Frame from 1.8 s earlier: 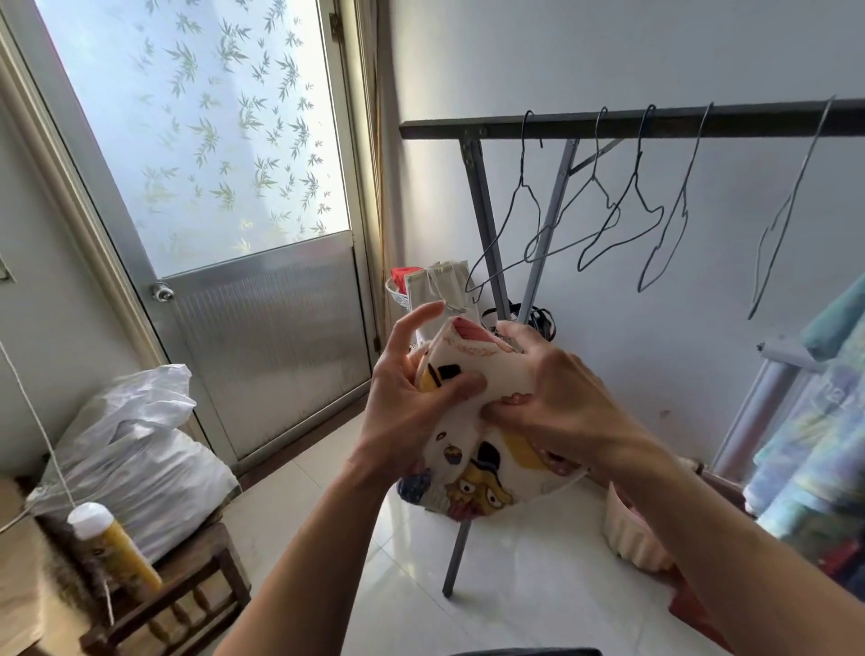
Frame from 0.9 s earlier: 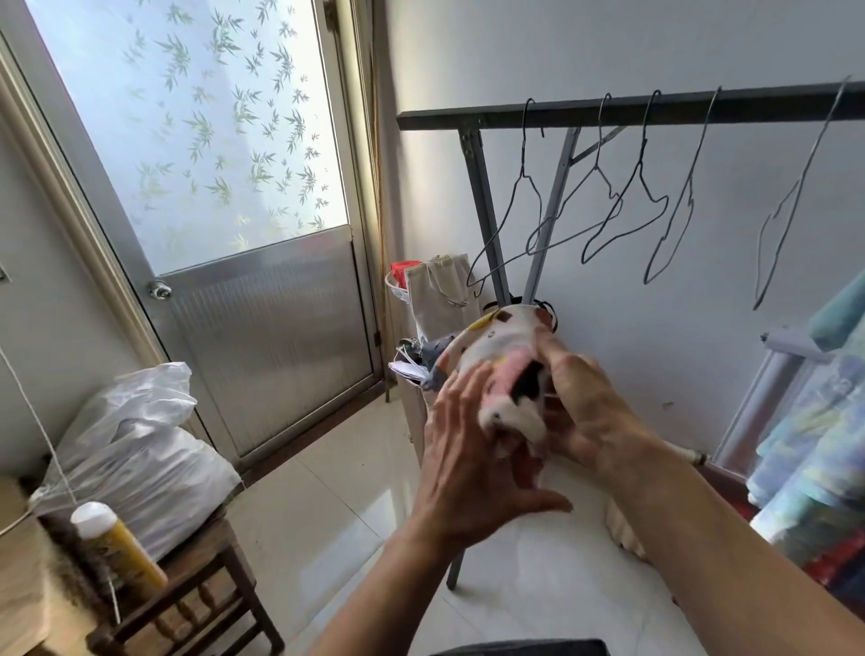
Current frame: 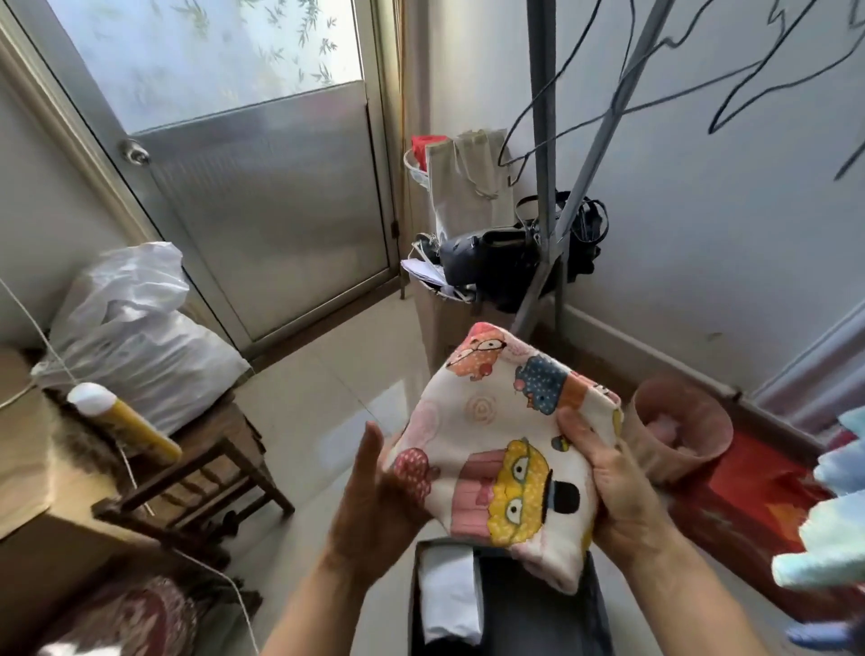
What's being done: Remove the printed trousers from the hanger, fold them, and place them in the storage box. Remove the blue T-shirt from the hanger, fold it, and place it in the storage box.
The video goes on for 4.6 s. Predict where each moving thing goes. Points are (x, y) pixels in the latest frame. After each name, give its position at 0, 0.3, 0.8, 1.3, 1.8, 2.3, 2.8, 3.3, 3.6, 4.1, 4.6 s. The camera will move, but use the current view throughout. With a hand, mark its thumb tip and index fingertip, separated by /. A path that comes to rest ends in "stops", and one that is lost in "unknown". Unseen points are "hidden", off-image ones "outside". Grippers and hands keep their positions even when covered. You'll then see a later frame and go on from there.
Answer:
cupcake-print trousers: (503, 453) (479, 474) (475, 517) (495, 581) (521, 595) (506, 597) (506, 593) (506, 593) (506, 593) hidden hidden
blue tie-dye T-shirt: (831, 521) (831, 521) (831, 521) (831, 521) (831, 521) (831, 521) (831, 521) (831, 521) (831, 521) (831, 521) outside
left hand: (409, 431)/(457, 414) (460, 453)/(444, 446) (445, 481)/(457, 503) (466, 561)/(463, 564) (473, 598)/(470, 577) (476, 599)/(473, 581) (487, 575)/(484, 567) (535, 497)/(543, 503) (614, 467)/(629, 474) (844, 443)/(861, 447) outside
right hand: (551, 405)/(532, 403) (499, 451)/(483, 453) (495, 506)/(491, 506) (512, 584)/(509, 580) (540, 603)/(535, 593) (521, 598)/(544, 581) (503, 573)/(501, 562) (543, 501)/(538, 489) (630, 470)/(619, 452) outside outside

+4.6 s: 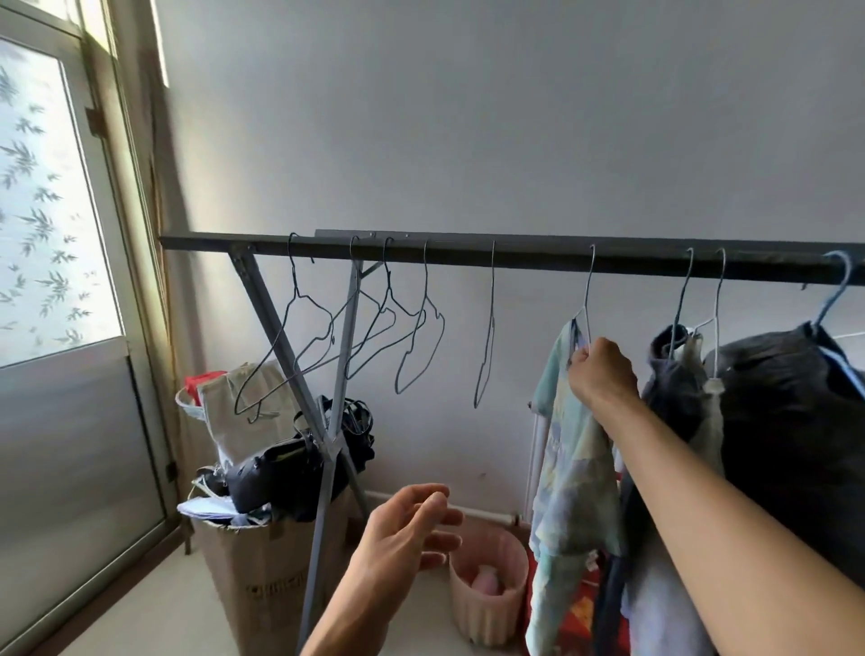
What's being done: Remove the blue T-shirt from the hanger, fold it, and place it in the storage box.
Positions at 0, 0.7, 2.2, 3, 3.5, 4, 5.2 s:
blue tie-dye T-shirt: (570, 473) (617, 556) (440, 621) (362, 607) (350, 608) (367, 565) (395, 609)
white wire hanger: (585, 314) (566, 377) (396, 425) (418, 450) (557, 414) (593, 298) (551, 351)
left hand: (440, 497)/(452, 495) (455, 437)/(470, 425) (333, 394)/(333, 404) (339, 397)/(342, 410) (344, 429)/(350, 441) (374, 404)/(385, 416) (390, 452)/(398, 452)
right hand: (583, 354)/(589, 358) (628, 412)/(612, 408) (556, 462)/(568, 464) (520, 432)/(517, 434) (682, 353)/(687, 372) (662, 283)/(664, 285) (404, 429)/(394, 446)

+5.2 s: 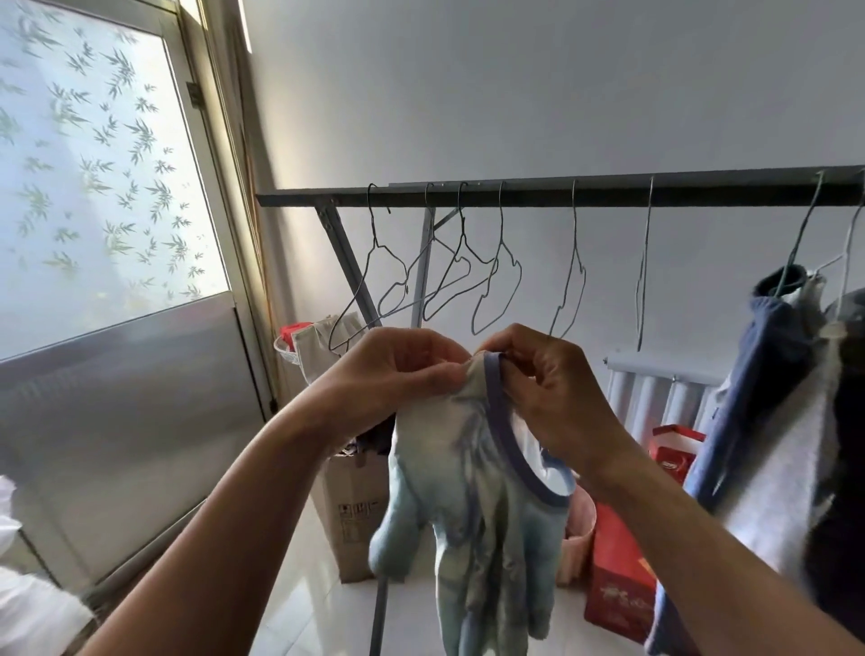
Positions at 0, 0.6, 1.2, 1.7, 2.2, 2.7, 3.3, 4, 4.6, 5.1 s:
blue tie-dye T-shirt: (473, 507) (460, 506) (469, 516) (473, 518) (469, 545) (501, 577) (505, 523) (417, 491) (405, 501) (461, 440)
left hand: (469, 373)/(476, 375) (386, 355)/(380, 367) (354, 344)/(353, 372) (357, 347)/(365, 371) (449, 392)/(451, 409) (463, 380)/(497, 410) (511, 423)/(504, 388) (452, 337)/(458, 352) (423, 331)/(436, 343) (426, 315)/(437, 326)
right hand: (481, 357)/(472, 370) (571, 382)/(573, 391) (557, 370)/(561, 385) (570, 362)/(586, 376) (477, 395)/(495, 418) (463, 396)/(476, 414) (502, 392)/(499, 403) (554, 464)/(539, 474) (493, 444)/(495, 453) (584, 354)/(580, 354)

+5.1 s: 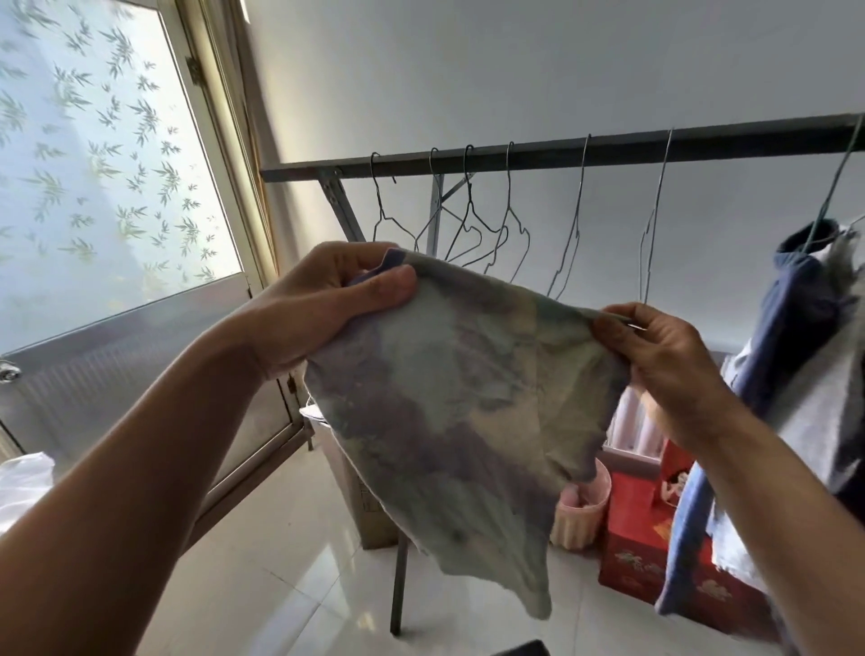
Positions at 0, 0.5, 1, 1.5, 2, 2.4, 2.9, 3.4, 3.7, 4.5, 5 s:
blue tie-dye T-shirt: (466, 406) (432, 473) (480, 511) (475, 519) (487, 489) (505, 502) (488, 465) (505, 485) (487, 469) (488, 501) (486, 513)
left hand: (427, 279)/(438, 291) (468, 276)/(461, 298) (437, 406)/(441, 387) (427, 415)/(437, 383) (428, 397)/(423, 393) (456, 436)/(452, 442) (447, 426)/(404, 357) (440, 461)/(435, 369) (417, 404)/(425, 385) (387, 401)/(432, 413) (389, 475)/(441, 483)
right hand: (593, 316)/(589, 317) (440, 434)/(446, 431) (488, 396)/(475, 400) (487, 432)/(503, 336) (489, 405)/(491, 401) (511, 356)/(502, 378) (533, 416)/(510, 408) (538, 387)/(520, 397) (551, 360)/(514, 389) (543, 349)/(554, 338) (540, 501)/(508, 496)

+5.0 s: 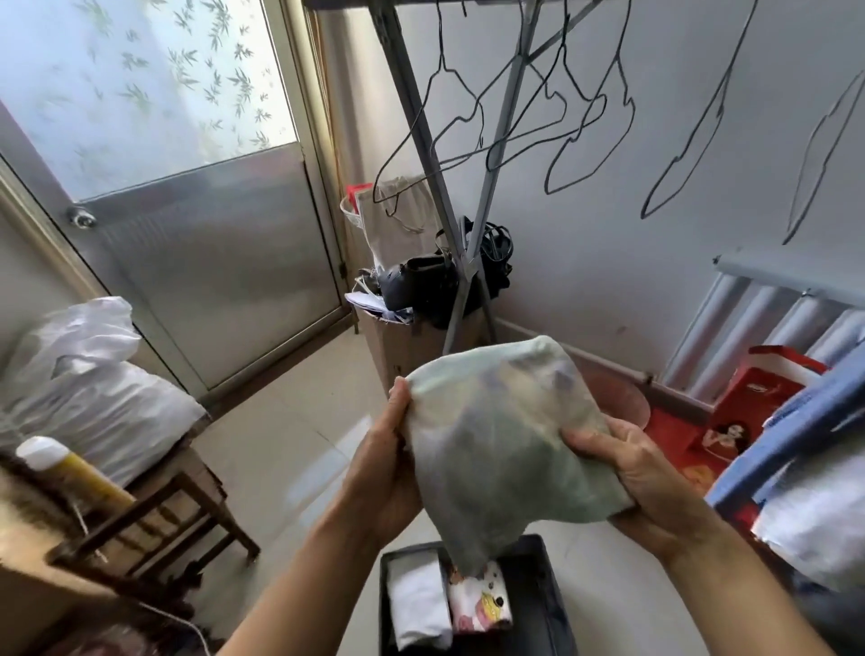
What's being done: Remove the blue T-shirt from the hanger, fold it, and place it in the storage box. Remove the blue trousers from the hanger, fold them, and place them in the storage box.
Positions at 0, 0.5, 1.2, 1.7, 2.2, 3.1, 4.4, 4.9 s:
blue tie-dye T-shirt: (503, 440) (472, 504) (448, 543) (468, 616) (479, 584) (463, 579) hidden hidden
blue trousers: (791, 433) (791, 433) (791, 433) (791, 433) (791, 433) (791, 433) (791, 433) outside
left hand: (404, 379)/(460, 396) (443, 463)/(452, 474) (422, 514)/(434, 525) (437, 616)/(429, 603) (449, 602)/(457, 587) (453, 543)/(455, 536) (608, 336)/(635, 334) (667, 286)/(702, 284)
right hand: (569, 443)/(532, 425) (519, 414)/(473, 445) (459, 532)/(459, 531) (479, 610)/(477, 609) (494, 592)/(494, 583) (473, 550)/(471, 543) (710, 348)/(697, 323) outside

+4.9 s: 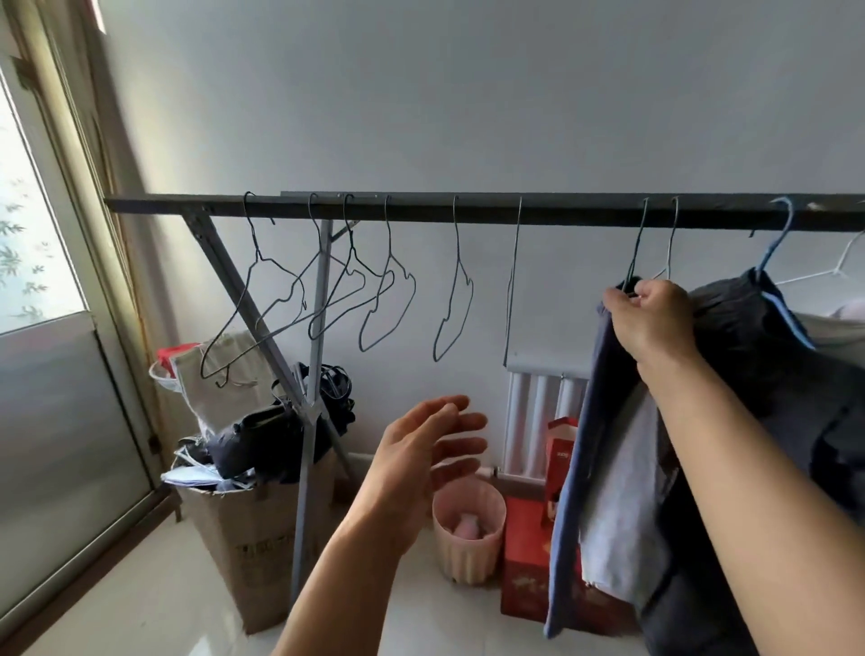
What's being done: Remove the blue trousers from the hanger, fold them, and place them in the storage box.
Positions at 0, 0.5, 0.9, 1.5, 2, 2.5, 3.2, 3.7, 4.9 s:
blue trousers: (595, 419) (578, 410) (525, 482) (527, 497) (445, 538) (413, 513) (392, 551) (333, 549) (414, 600)
green wire hanger: (630, 277) (601, 250) (542, 333) (576, 351) (589, 326) (576, 280) (539, 309) stops
left hand: (452, 409)/(472, 403) (457, 398)/(475, 391) (519, 408)/(525, 387) (501, 460)/(485, 457) (473, 430)/(457, 427) (436, 422)/(409, 424) (390, 428)/(369, 420) (271, 447)/(235, 444) (335, 494)/(368, 450)
right hand: (611, 296)/(617, 313) (570, 272)/(578, 270) (515, 365)/(529, 373) (535, 361)/(541, 369) (581, 308)/(573, 303) (565, 292)/(554, 291) (427, 480)/(406, 458) (418, 437)/(447, 442) (392, 456)/(404, 452)

